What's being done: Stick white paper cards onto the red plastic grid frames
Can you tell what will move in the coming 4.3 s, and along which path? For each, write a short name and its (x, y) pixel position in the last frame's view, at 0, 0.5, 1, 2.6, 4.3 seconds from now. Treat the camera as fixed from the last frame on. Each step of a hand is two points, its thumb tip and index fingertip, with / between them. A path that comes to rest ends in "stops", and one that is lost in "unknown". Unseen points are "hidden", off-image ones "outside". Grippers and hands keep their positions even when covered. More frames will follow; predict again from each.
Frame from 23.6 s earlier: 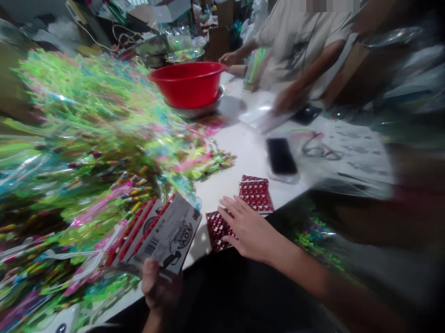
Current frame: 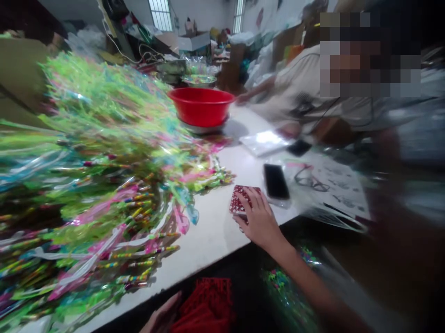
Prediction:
stack of red grid frames with white cards: (245, 201) (247, 191) (248, 166) stops
pile of bare red grid frames: hidden (208, 327) outside outside outside
right hand: (236, 213)/(236, 193) (240, 210)/(240, 188) (237, 179)/(238, 164) outside (284, 311)/(274, 316)

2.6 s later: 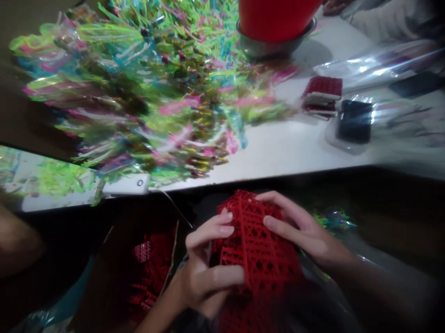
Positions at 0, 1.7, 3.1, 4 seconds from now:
pile of bare red grid frames: (256, 254) (238, 245) hidden (246, 197)
left hand: (238, 273)/(241, 279) (228, 246)/(225, 237) unknown
right hand: (263, 221)/(253, 205) (320, 216)/(304, 220) (274, 163)/(257, 133) (288, 177)/(283, 166)

